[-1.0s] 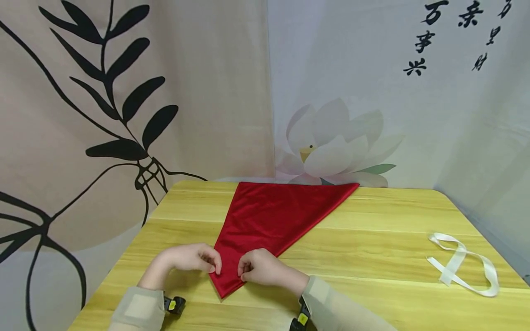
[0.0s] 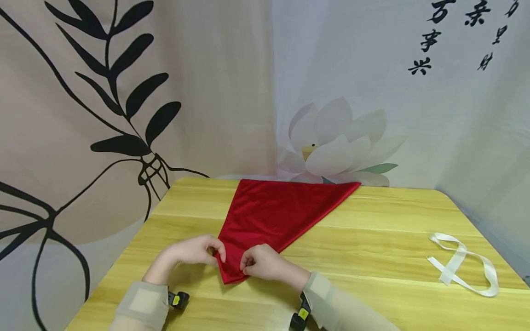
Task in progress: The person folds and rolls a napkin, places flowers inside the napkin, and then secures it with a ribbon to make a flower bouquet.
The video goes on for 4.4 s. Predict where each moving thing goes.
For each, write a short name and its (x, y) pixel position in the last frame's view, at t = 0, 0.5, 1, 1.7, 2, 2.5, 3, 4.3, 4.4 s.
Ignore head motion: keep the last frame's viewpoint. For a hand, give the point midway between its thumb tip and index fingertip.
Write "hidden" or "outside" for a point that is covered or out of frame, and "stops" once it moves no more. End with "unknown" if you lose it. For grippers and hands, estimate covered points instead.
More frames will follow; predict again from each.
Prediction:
left hand: (216, 264) (227, 253) (237, 245) (245, 244) (250, 243) (245, 242) (251, 252) (245, 256) (243, 257)
right hand: (239, 271) (236, 281) (243, 267) (256, 255) (261, 258) (261, 256) (259, 257) (255, 261) (256, 262)

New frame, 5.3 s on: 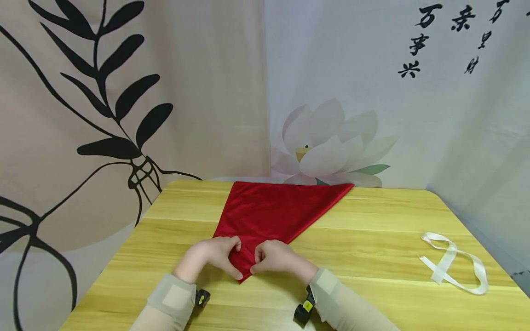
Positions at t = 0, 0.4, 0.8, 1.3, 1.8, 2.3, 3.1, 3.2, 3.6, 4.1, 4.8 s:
left hand: (234, 264) (236, 265) (236, 266) (235, 266) (230, 264) (231, 264) (234, 258) (234, 257) (236, 251) (246, 240) (248, 243)
right hand: (251, 268) (252, 268) (249, 269) (241, 279) (237, 279) (241, 272) (245, 267) (245, 267) (248, 260) (255, 253) (259, 251)

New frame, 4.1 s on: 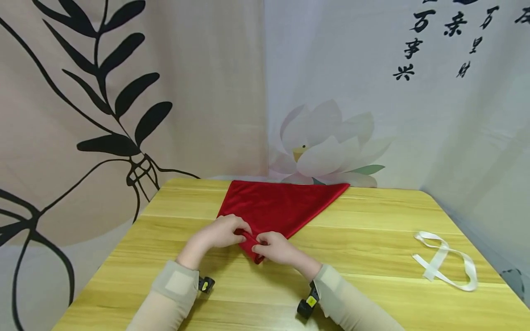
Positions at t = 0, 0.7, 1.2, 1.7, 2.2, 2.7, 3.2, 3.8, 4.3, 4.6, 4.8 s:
left hand: (243, 238) (246, 240) (250, 253) (252, 253) (254, 255) (255, 255) (254, 256) (260, 251) (239, 235) (230, 229) (233, 233)
right hand: (252, 250) (256, 248) (260, 247) (265, 248) (268, 245) (270, 247) (269, 246) (263, 247) (259, 254) (257, 258) (254, 260)

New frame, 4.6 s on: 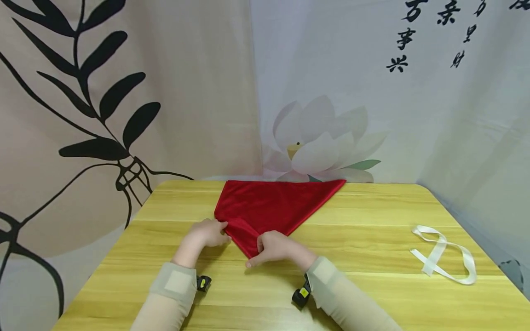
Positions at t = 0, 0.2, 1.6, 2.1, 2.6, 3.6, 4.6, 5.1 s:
left hand: (225, 231) (228, 235) (243, 239) (243, 238) (243, 232) (252, 223) (261, 222) (264, 223)
right hand: (253, 260) (250, 262) (256, 250) (256, 247) (260, 240) (272, 236) (281, 239) (284, 239)

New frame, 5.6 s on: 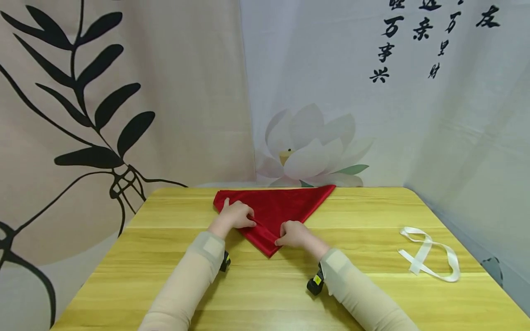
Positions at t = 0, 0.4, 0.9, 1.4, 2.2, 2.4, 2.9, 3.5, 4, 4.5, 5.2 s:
right hand: (274, 241) (269, 241) (263, 246) (264, 246) (264, 246) (264, 247) (261, 254) (266, 251) stops

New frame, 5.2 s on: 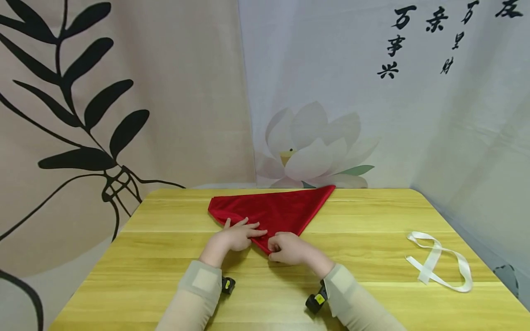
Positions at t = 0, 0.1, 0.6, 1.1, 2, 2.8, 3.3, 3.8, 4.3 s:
left hand: (252, 236) (253, 237) (252, 237) (252, 236) (246, 227) (241, 220) (232, 212) (223, 210) (214, 214)
right hand: (268, 255) (268, 255) (270, 253) (274, 247) (279, 238) (283, 237) stops

